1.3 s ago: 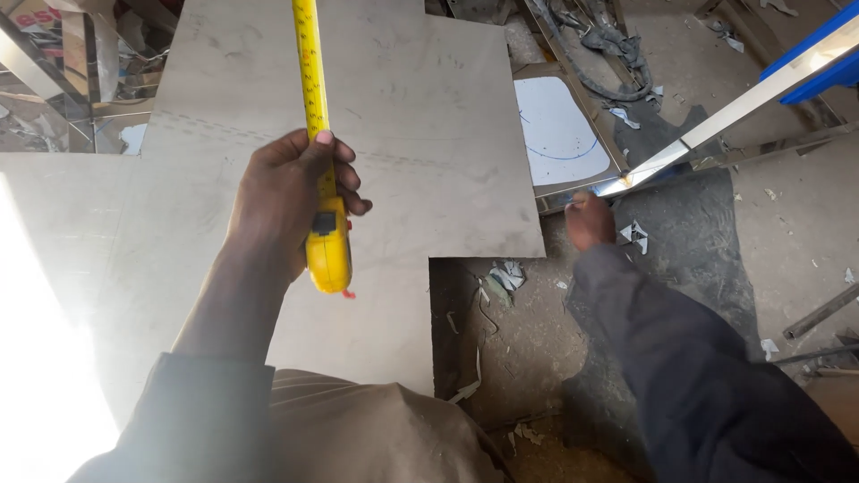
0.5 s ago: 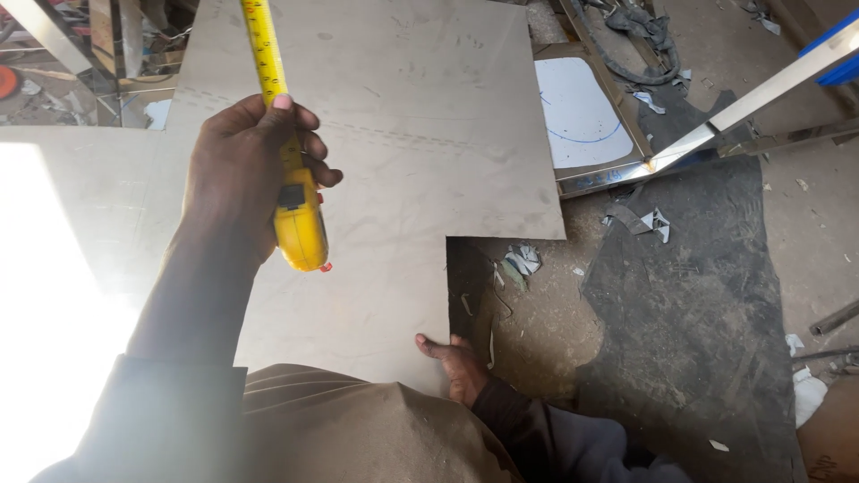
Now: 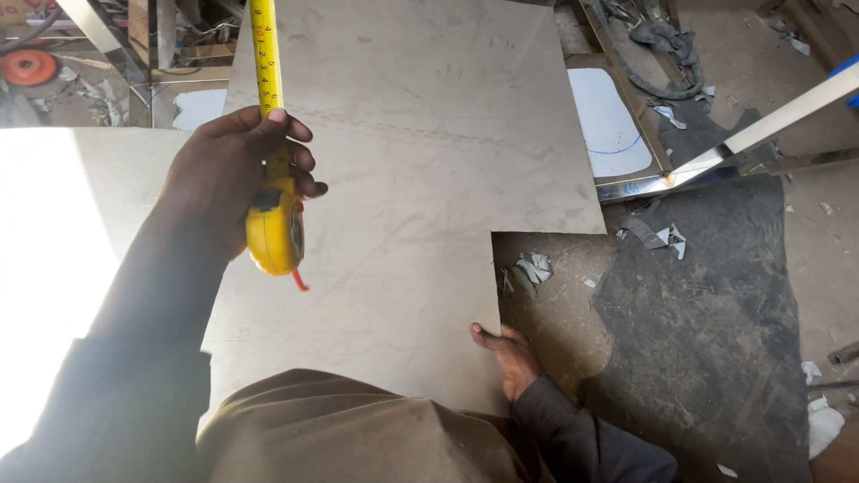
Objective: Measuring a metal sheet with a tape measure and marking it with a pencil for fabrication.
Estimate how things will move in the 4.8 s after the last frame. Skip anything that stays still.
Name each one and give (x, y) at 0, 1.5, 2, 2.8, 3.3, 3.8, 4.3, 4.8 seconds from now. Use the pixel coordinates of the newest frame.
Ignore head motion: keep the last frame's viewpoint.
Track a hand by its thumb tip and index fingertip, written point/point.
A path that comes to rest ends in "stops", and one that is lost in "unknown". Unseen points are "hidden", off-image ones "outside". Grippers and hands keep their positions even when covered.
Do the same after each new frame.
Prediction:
yellow tape measure: (274, 225) (340, 245) (308, 292) (334, 272) (360, 251) (336, 260) (335, 246) (216, 234)
large notched metal sheet: (352, 174) (374, 184) (367, 201) (374, 181) (397, 181) (387, 176) (387, 170) (357, 197)
left hand: (288, 112)/(303, 141) (383, 159)/(389, 182) (361, 202)/(367, 228) (383, 185)/(388, 210) (404, 164)/(412, 192) (379, 172)/(390, 202) (381, 149)/(393, 180) (271, 138)/(290, 167)
right hand: (472, 324)/(504, 327) outside outside (508, 446)/(514, 447) (560, 389)/(562, 393) (535, 248)/(523, 248) (516, 241)/(517, 243) (512, 267)/(511, 259)

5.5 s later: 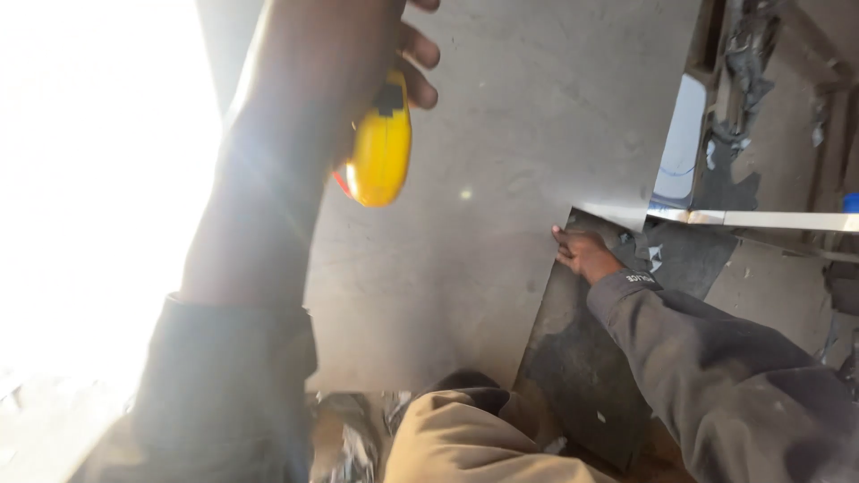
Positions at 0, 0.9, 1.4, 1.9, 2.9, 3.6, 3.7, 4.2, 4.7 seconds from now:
yellow tape measure: (380, 145) (726, 282) (656, 425) (590, 409) (592, 417) (595, 391) (605, 388) (621, 386) (634, 408)
large notched metal sheet: (429, 134) (690, 16) (488, 134) (488, 123) (757, 18) (745, 18) (745, 25) (704, 54) (736, 40)
left hand: outside/(433, 20) (756, 217)/(726, 172) (564, 268)/(573, 256) (552, 262)/(553, 258) (779, 267)/(793, 250) (748, 286)/(751, 254) (746, 281)/(757, 254) (713, 297)/(688, 267) (750, 254)/(725, 252)
right hand: (554, 226)/(560, 233) (694, 198)/(668, 189) (658, 369)/(642, 359) (602, 380)/(577, 375) (603, 369)/(575, 370) (604, 363)/(576, 363) (612, 359)/(585, 357) (629, 357)/(599, 356) (638, 362)/(612, 359)

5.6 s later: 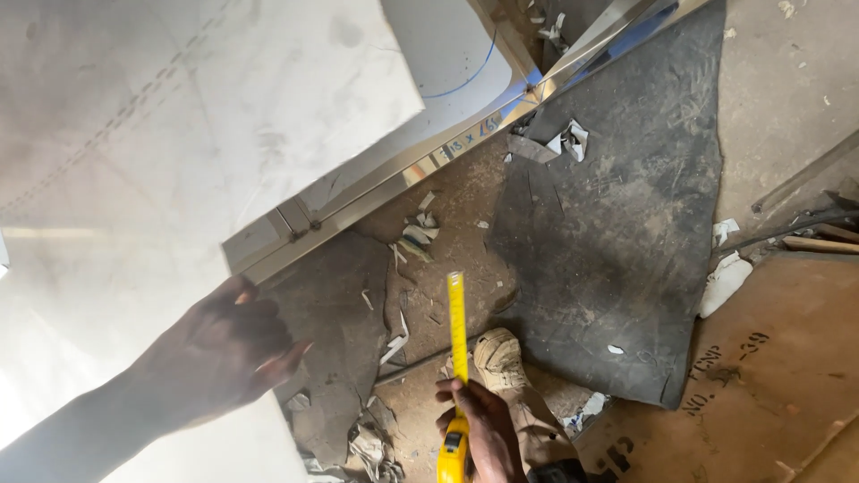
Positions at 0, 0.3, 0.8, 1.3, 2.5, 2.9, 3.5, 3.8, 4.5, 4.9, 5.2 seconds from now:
yellow tape measure: (454, 449) (458, 450) (448, 449) (446, 440) (448, 455) (448, 451) (444, 439) (429, 439) (132, 442) (132, 360) (157, 342)
large notched metal sheet: (121, 208) (162, 239) (191, 256) (134, 228) (107, 201) (116, 210) (164, 253) (181, 262) (210, 258) stops
short yellow pencil: hidden hidden hidden hidden hidden hidden hidden hidden hidden (190, 191) (266, 111)
left hand: (303, 349)/(263, 374) (359, 328)/(354, 327) (365, 306)/(374, 301) (289, 350)/(262, 371) (257, 364)/(213, 382) (276, 361)/(232, 381) (347, 323)/(342, 327) (364, 325)/(368, 306) (129, 324)/(172, 336) (94, 280)/(126, 302) (146, 270)/(139, 295)
right hand: (457, 385)/(438, 388) (461, 379)/(441, 380) (451, 381)/(433, 381) (464, 375)/(448, 372) (459, 387)/(441, 390) (459, 384)/(441, 386) (455, 375)/(438, 377) (436, 366)/(421, 368) (140, 364)/(151, 350) (178, 200)/(188, 185) (264, 115)/(272, 121)

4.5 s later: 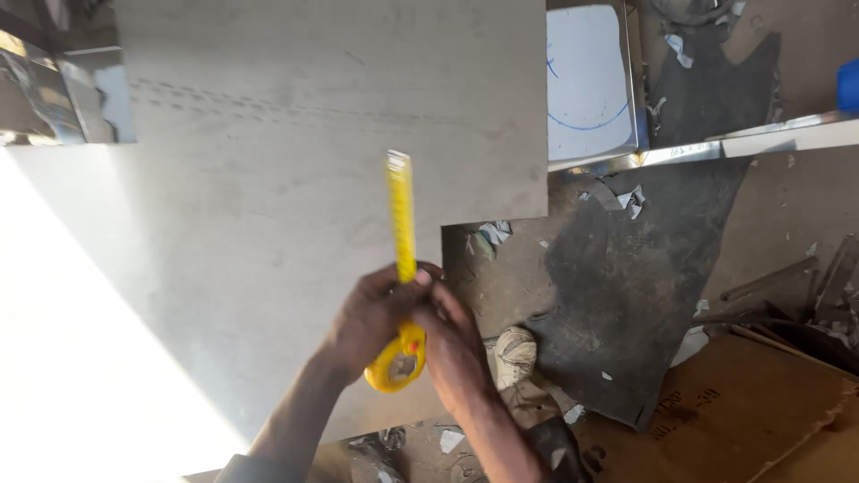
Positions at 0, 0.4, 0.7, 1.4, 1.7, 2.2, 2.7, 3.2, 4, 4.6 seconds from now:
yellow tape measure: (396, 360) (308, 278) (269, 259) (293, 213) stops
short yellow pencil: hidden (433, 146) (469, 89) (467, 52) (472, 53) (480, 53) (484, 51) (497, 45) (523, 44) (526, 40)
left hand: (424, 258)/(436, 277) (293, 190)/(303, 219) (276, 184)/(252, 206) (331, 164)/(272, 166) stops
right hand: (412, 294)/(403, 282) (423, 150)/(425, 138) (466, 92)/(468, 99) (478, 50)/(480, 57) (480, 53)/(486, 60) (486, 46)/(487, 56) (493, 47)/(492, 60) (506, 42)/(511, 53) (529, 43)/(528, 55) (540, 39)/(532, 51)

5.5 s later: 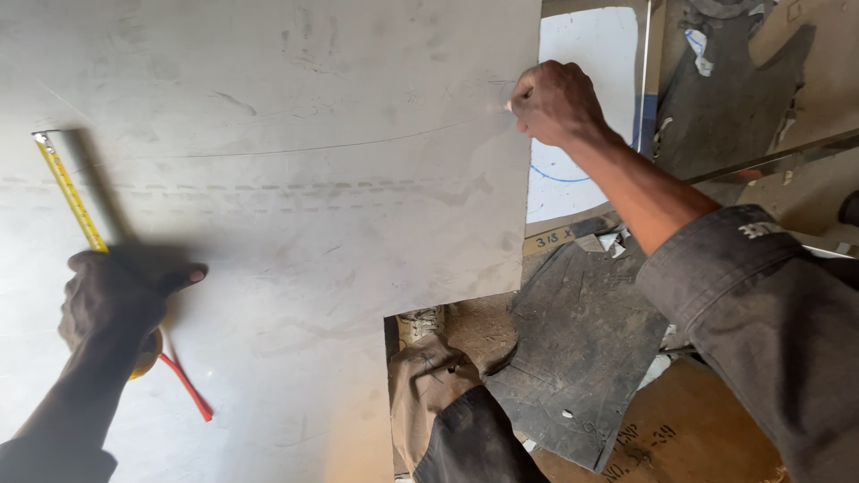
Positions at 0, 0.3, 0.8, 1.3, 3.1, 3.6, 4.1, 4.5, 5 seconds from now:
yellow tape measure: (145, 353) (146, 348) (164, 344) outside outside outside outside outside outside
large notched metal sheet: (215, 268) (215, 268) (215, 268) (215, 268) hidden (76, 315) (131, 319) (138, 283) (138, 303)
short yellow pencil: (511, 107) (508, 95) (421, 298) hidden hidden hidden hidden hidden hidden
left hand: (203, 268)/(103, 276) (201, 267)/(102, 275) (173, 264)/(173, 237) outside/(370, 474) unknown
right hand: (519, 101)/(514, 117) (510, 94)/(514, 110) (428, 302)/(424, 293) outside outside outside outside outside outside

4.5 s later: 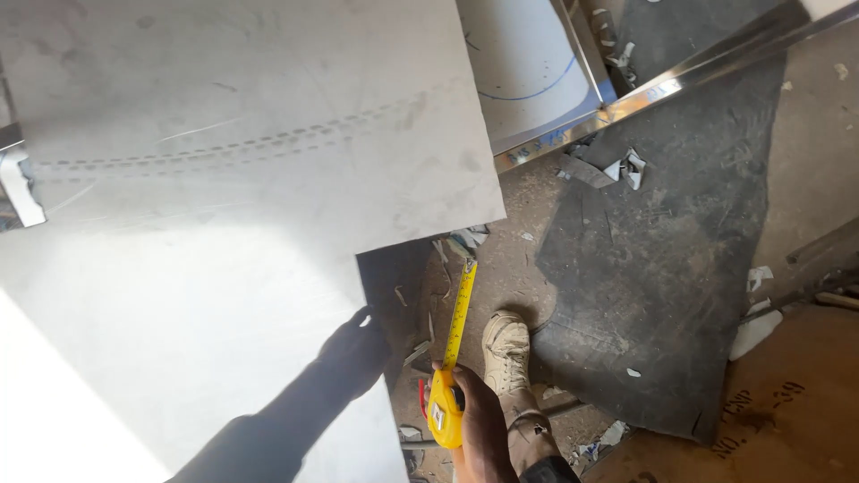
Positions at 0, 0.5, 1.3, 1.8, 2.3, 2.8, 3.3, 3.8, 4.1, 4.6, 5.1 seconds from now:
yellow tape measure: (444, 409) (397, 426) (387, 446) (357, 482) (382, 445) (339, 448) (310, 438) (132, 436) (118, 456) (100, 468) (103, 457)
short yellow pencil: hidden hidden (388, 381) (342, 421) hidden hidden hidden (287, 360) (245, 337) hidden hidden
left hand: (366, 364)/(379, 359) (383, 348)/(381, 333) outside (136, 354)/(145, 351) (235, 306)/(245, 316) (249, 304)/(253, 296) (284, 374)/(297, 393) (107, 367)/(146, 398) (93, 387)/(136, 403) (82, 382)/(122, 407) (86, 380)/(123, 389)
right hand: (434, 366)/(413, 364) (392, 384)/(371, 384) (381, 412)/(392, 419) (344, 445)/(353, 455) (368, 413)/(367, 421) (349, 426)/(351, 438) (324, 403)/(321, 389) (292, 354)/(284, 359) (246, 329)/(249, 340) (289, 284)/(295, 285) (327, 267)/(341, 273)

